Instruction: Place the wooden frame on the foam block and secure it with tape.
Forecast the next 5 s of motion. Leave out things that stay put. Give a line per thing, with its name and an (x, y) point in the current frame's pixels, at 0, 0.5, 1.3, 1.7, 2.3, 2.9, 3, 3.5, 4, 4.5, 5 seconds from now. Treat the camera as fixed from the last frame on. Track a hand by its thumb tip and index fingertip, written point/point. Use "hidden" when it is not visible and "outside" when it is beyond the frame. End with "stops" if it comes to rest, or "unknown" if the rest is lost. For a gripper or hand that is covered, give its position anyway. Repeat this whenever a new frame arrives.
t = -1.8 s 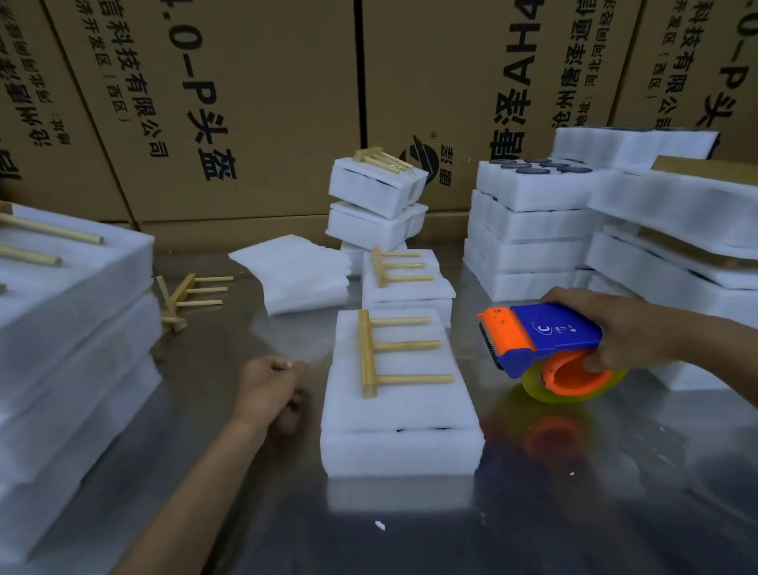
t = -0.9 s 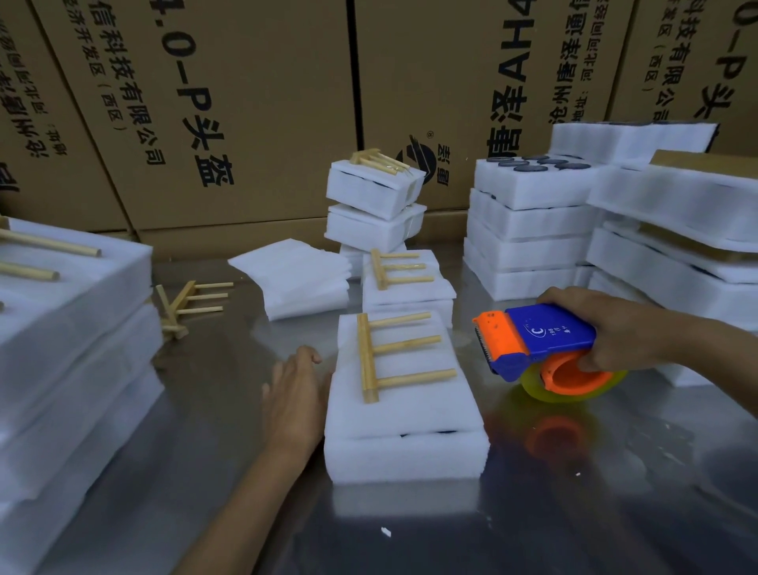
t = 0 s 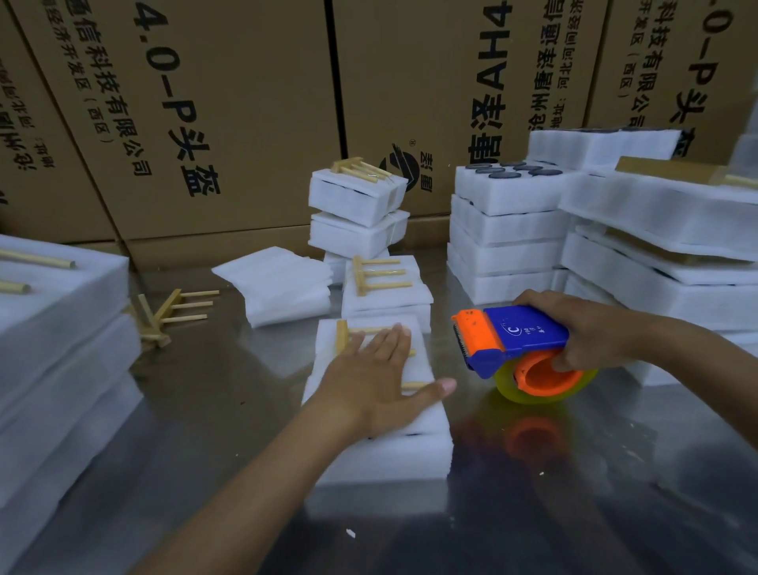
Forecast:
blue and orange tape dispenser: (522, 344) (525, 350) (541, 357) (541, 366) (537, 368) (513, 378) (515, 380) (565, 367) (532, 328) (527, 350) (531, 353)
left hand: (451, 379)/(411, 323) (463, 409)/(432, 329) (467, 403)/(435, 336) (441, 365)/(435, 343) (453, 342)/(450, 353) (443, 352)/(436, 351) (444, 351)/(434, 351) (443, 350)/(449, 364) (441, 360)/(455, 361) (436, 353)/(442, 360) (440, 365)/(444, 347)
right hand: (543, 369)/(510, 316) (541, 364)/(508, 317) (562, 373)/(526, 325) (559, 376)/(527, 333) (549, 381)/(522, 337) (525, 377)/(494, 324) (530, 375)/(497, 325) (596, 382)/(565, 337) (536, 363)/(566, 317) (510, 380)/(542, 346) (518, 386)/(537, 346)

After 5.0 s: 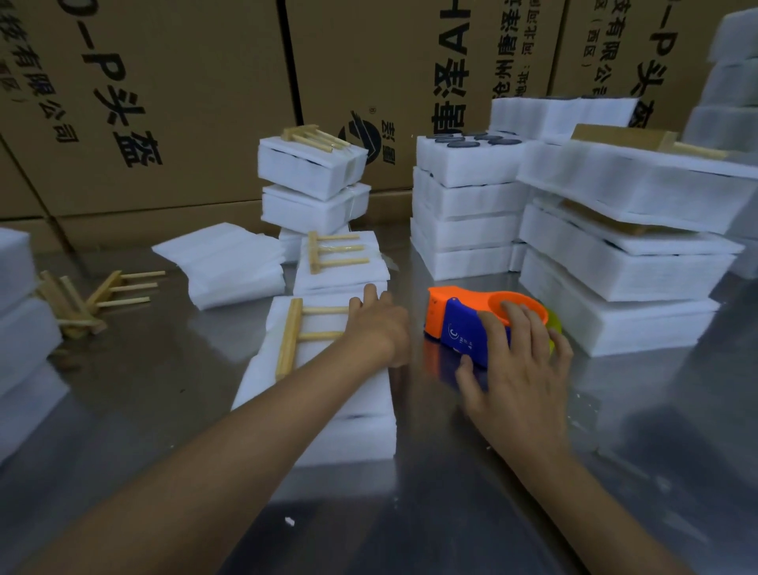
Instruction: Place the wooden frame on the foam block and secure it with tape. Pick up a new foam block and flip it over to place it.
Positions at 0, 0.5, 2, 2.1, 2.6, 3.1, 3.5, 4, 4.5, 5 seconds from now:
white foam package with wooden frame: (320, 382) (321, 380) (356, 239) (354, 240) (341, 244) stops
white foam block holding six cups: (469, 159) (469, 159) (469, 159) (469, 159) (469, 159) (469, 159) (469, 159) (478, 149) (433, 109) (331, 210)
left hand: (394, 343)/(399, 325) (277, 311)/(269, 305) (324, 205)/(317, 204) (323, 204)/(317, 204) (311, 208)/(323, 214) (314, 210)/(319, 221) (356, 168)/(341, 145) (481, 177)/(460, 139) (437, 146)/(412, 108) (323, 293)/(298, 240)
right hand: (470, 362)/(488, 321) (367, 337)/(380, 312) (380, 224)/(370, 233) (379, 223)/(371, 233) (368, 223)/(363, 233) (365, 222)/(363, 235) (451, 181)/(452, 177) (480, 177)/(500, 152) (470, 110)/(493, 104) (389, 224)/(390, 214)

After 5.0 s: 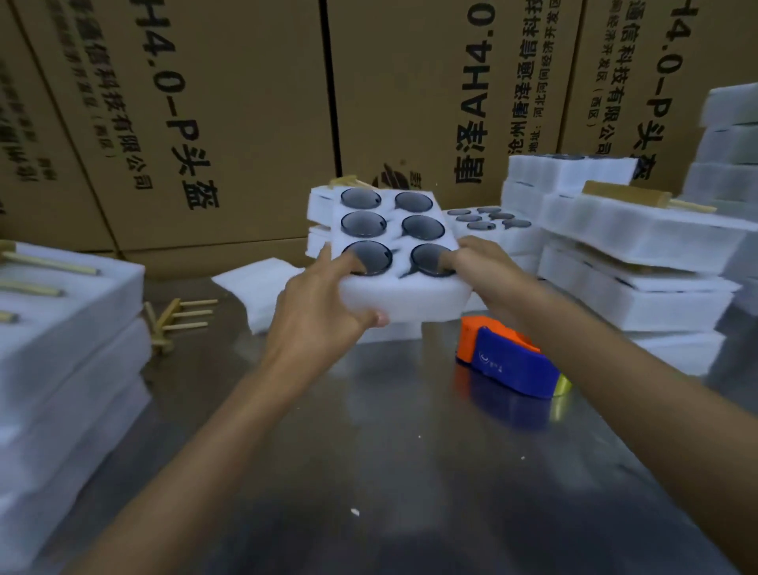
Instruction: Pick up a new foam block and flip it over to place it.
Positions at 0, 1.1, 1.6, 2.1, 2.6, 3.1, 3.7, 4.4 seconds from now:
white foam block holding six cups: (394, 253) (343, 434) stops
thin white foam sheet: (258, 281) (258, 281) (271, 274) (318, 339) (338, 387) (341, 394) stops
three-peg wooden frame: hidden hidden hidden hidden hidden (162, 327) (217, 296) (318, 347)
left hand: (389, 317)/(371, 276) (274, 303)/(257, 281) (257, 297)/(260, 282) (292, 417)/(303, 367) (291, 396)/(315, 389) (195, 325)/(174, 317) (232, 300)/(233, 289) (326, 378)/(354, 357)
right hand: (434, 263)/(433, 254) (408, 366)/(398, 387) (409, 365)/(398, 384) (413, 368)/(401, 385) (409, 367)/(400, 389) (411, 353)/(400, 374) (409, 354)/(398, 373) (414, 361)/(401, 372)

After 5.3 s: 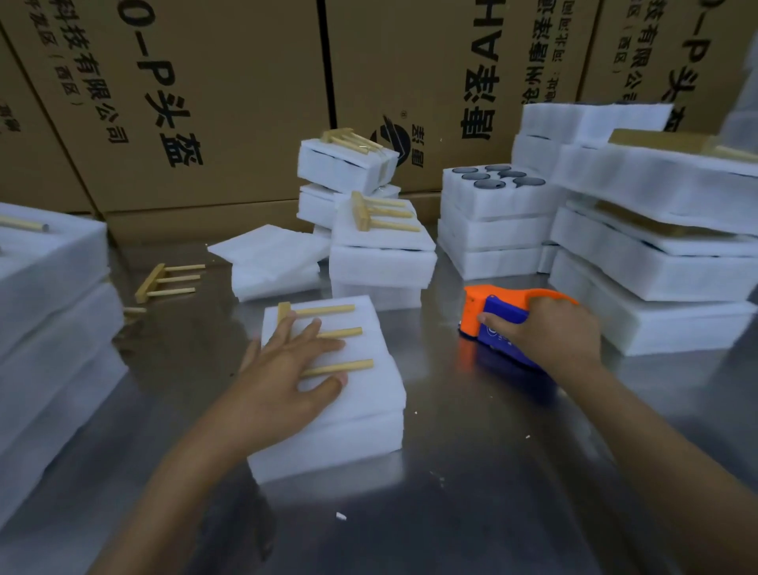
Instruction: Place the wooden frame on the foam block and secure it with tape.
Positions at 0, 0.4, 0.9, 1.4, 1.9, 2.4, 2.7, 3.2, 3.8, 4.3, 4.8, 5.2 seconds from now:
blue and orange tape dispenser: (518, 322) (527, 340) (551, 350) (542, 350) (529, 351) (518, 349) (512, 348) (520, 322) (485, 293) (471, 321) stops
left hand: (343, 373)/(349, 341) (428, 289)/(427, 257) (460, 293)/(466, 306) (462, 304)/(456, 310) (458, 305)/(454, 318) (445, 285)/(440, 294) (391, 253)/(385, 259) (238, 272)/(239, 278) (164, 328)/(166, 334) (224, 376)/(221, 387) (254, 369)/(256, 376) (254, 346)/(285, 351)
right hand: (479, 313)/(537, 333) (503, 319)/(541, 345) (543, 325)/(567, 361) (528, 320)/(546, 355) (518, 317)/(536, 358) (512, 303)/(523, 349) (493, 300)/(497, 350) (478, 282)/(510, 321) (434, 267)/(474, 287) (419, 309)/(462, 319) (423, 306)/(464, 318) (430, 303)/(469, 317)

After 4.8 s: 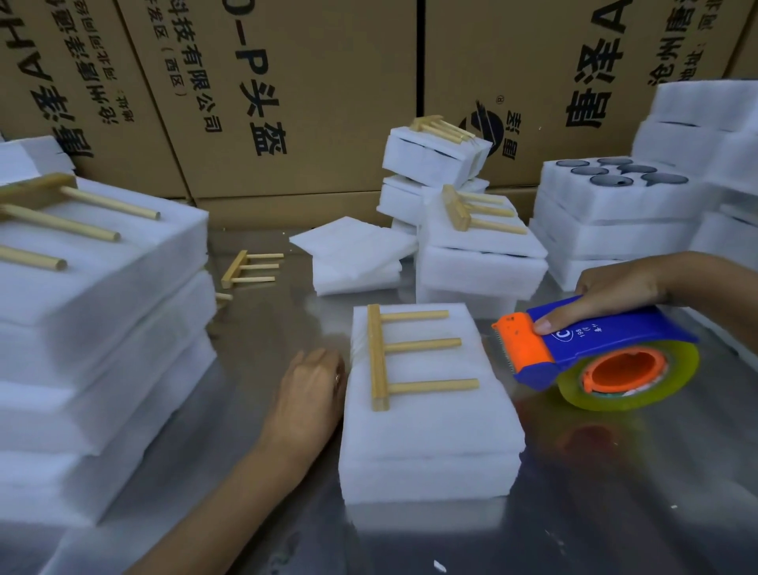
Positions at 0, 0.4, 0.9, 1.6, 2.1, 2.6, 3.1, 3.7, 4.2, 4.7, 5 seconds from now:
blue and orange tape dispenser: (596, 350) (603, 348) (619, 348) (615, 354) (632, 352) (695, 364) (673, 368) (673, 370) (682, 385) (679, 406) (725, 343)
left hand: (337, 373)/(339, 380) (342, 350)/(371, 357) (330, 338)/(329, 365) (491, 385)/(473, 325) (497, 398)/(480, 326) (494, 399)/(487, 329) (521, 370)/(521, 334) (544, 350)/(521, 365) (533, 355)/(541, 372) (529, 344)/(543, 358) (527, 345)/(544, 358)
right hand: (543, 327)/(582, 342) (552, 324)/(589, 342) (549, 337)/(590, 332) (556, 331)/(592, 347) (575, 320)/(613, 345) (634, 332)/(678, 359) (603, 347)/(644, 355) (590, 349)/(633, 354) (588, 358)/(640, 364) (576, 378)/(631, 378) (674, 292)/(741, 341)

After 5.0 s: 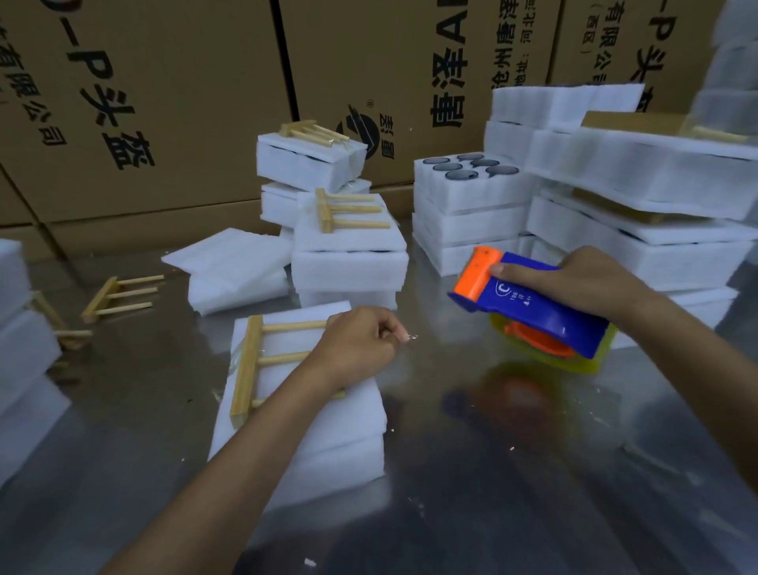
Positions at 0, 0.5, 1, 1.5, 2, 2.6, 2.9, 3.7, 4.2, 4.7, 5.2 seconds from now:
blue and orange tape dispenser: (533, 306) (521, 335) (521, 335) (521, 335) (521, 335) (521, 335) (521, 335) (521, 335) (521, 335) hidden hidden
white foam block holding six cups: (306, 421) (306, 421) (306, 421) (306, 421) (306, 421) (306, 421) (298, 425) (248, 349) (331, 118) (310, 111) (318, 121)
thin white foam sheet: (300, 379) (300, 379) (300, 379) (300, 379) (300, 379) (300, 379) (298, 383) (239, 314) (330, 80) (311, 90) (319, 97)
three-peg wooden frame: (272, 360) (272, 360) (272, 360) (272, 360) (272, 360) (272, 360) (275, 364) (195, 291) (317, 56) (309, 79) (319, 86)
left hand: (393, 333)/(408, 342) (396, 326)/(406, 329) (394, 331)/(408, 333) (362, 339)/(333, 288) (364, 373)/(348, 318) (366, 364)/(348, 317) (265, 301)/(222, 250) (188, 326)/(195, 302) (292, 46)/(309, 80) (294, 73)/(289, 90) (301, 74)/(274, 71)
right hand: (490, 269)/(549, 301) (435, 323)/(456, 330) (396, 339)/(394, 357) (383, 370)/(388, 394) (367, 371)/(376, 395) (362, 351)/(333, 375) (361, 356)/(360, 347) (296, 319)/(295, 270) (374, 87)/(362, 94) (335, 88)/(325, 104) (344, 82)/(357, 116)

